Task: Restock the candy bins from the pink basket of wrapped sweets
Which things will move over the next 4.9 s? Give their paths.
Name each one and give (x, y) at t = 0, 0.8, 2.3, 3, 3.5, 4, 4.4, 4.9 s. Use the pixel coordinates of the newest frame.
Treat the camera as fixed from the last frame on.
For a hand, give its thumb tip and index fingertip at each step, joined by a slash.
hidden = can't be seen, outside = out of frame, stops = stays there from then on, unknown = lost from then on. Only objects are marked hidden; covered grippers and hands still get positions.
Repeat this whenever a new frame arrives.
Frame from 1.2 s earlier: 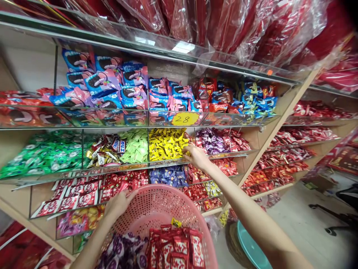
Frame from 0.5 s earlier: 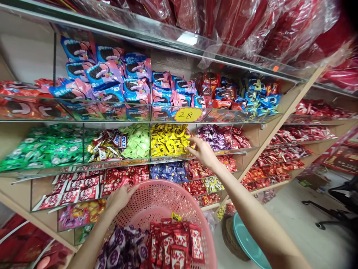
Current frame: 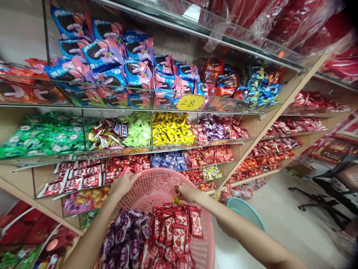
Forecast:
pink perforated plastic basket: (158, 222) (158, 213) (159, 212) (159, 211) (158, 220) (159, 215) (160, 212) (159, 210)
yellow wrapped candy: hidden hidden hidden (193, 128) (178, 194) (174, 193) hidden hidden
right hand: (180, 197)/(178, 194) (184, 142)/(181, 140) (193, 136)/(189, 135) (196, 131)/(194, 130) (184, 188)/(183, 191) (178, 192)/(176, 190) (184, 141)/(183, 140) (185, 137)/(184, 129)

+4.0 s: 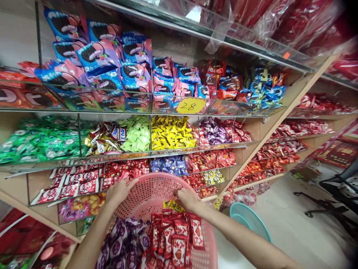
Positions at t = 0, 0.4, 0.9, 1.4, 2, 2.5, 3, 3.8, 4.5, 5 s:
pink perforated plastic basket: (158, 224) (160, 221) (159, 219) (159, 219) (160, 213) (160, 214) (159, 218) (159, 220) (160, 216) (160, 215)
yellow wrapped candy: hidden hidden (185, 139) (172, 191) hidden hidden hidden hidden hidden hidden
right hand: (178, 200)/(176, 197) (185, 146)/(183, 145) (186, 142)/(185, 133) (176, 192)/(171, 187) (175, 172)/(175, 172) (187, 143)/(188, 139) (191, 138)/(190, 135) (180, 202)/(177, 197) (168, 141)/(171, 140) (174, 140)/(174, 139)

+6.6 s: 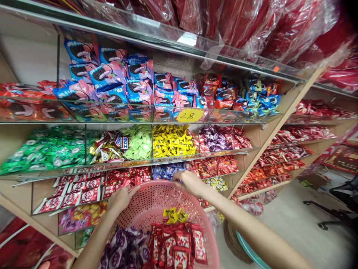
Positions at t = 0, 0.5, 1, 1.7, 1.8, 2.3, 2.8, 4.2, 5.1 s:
yellow wrapped candy: hidden hidden (190, 140) (179, 207) (178, 207) hidden hidden hidden hidden
right hand: (175, 183)/(174, 185) (182, 149)/(183, 145) (192, 141)/(190, 142) (182, 202)/(179, 204) (182, 202)/(178, 204) (179, 147)/(177, 145) (175, 144)/(174, 142) (180, 165)/(178, 165) (176, 151)/(175, 149)

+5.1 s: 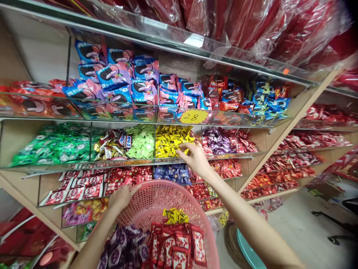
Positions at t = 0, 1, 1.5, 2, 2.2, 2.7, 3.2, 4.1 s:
yellow wrapped candy: hidden hidden (180, 145) (185, 145) (170, 184) (178, 208) hidden hidden
right hand: (178, 151)/(177, 149) (177, 166)/(176, 166) (179, 147)/(179, 146) (187, 144)/(183, 143) (175, 180)/(172, 182) (182, 205)/(180, 205) (188, 149)/(187, 148) (189, 145)/(188, 143)

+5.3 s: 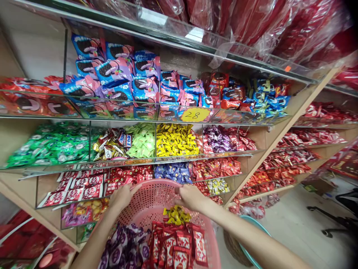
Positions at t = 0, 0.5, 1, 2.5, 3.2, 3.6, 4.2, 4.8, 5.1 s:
pink perforated plastic basket: (161, 227) (161, 225) (161, 227) (162, 223) (161, 230) (160, 234) (164, 232) (167, 229) (179, 230)
yellow wrapped candy: hidden hidden hidden (191, 132) (192, 157) (185, 209) hidden hidden hidden
left hand: (140, 186)/(132, 189) (139, 186)/(132, 188) (140, 186)/(132, 190) (140, 186)/(132, 190) (140, 186)/(132, 189) (141, 186)/(133, 189) (141, 187)/(133, 195) (139, 182)/(130, 193) (146, 188)/(137, 196)
right hand: (174, 201)/(179, 196) (182, 149)/(183, 148) (191, 142)/(191, 143) (195, 139)/(190, 136) (196, 159)/(192, 158) (187, 205)/(185, 206) (214, 216)/(205, 214) (216, 204)/(208, 204) (224, 204)/(219, 204)

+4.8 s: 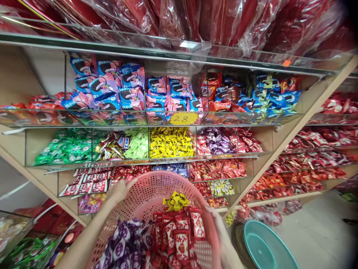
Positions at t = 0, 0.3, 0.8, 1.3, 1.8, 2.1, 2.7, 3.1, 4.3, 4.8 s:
pink perforated plastic basket: (157, 224) (168, 226) (171, 228) (163, 224) (165, 223) (165, 220) (165, 226) stops
yellow wrapped candy: hidden hidden hidden hidden hidden hidden (192, 143) (183, 193) hidden hidden
yellow wrapped candy: hidden hidden hidden hidden hidden hidden hidden hidden (177, 141) (183, 185)
left hand: (136, 180)/(129, 189) (142, 186)/(136, 193) (160, 174)/(152, 180) (162, 172)/(158, 179) stops
right hand: (205, 206)/(197, 206) (215, 206)/(210, 206) (218, 212)/(212, 205) (208, 203)/(203, 197) (198, 160)/(195, 158) (187, 149)/(186, 151) (194, 146)/(191, 146) (188, 190)/(188, 193) (178, 146)/(177, 144) (185, 188)/(186, 185)

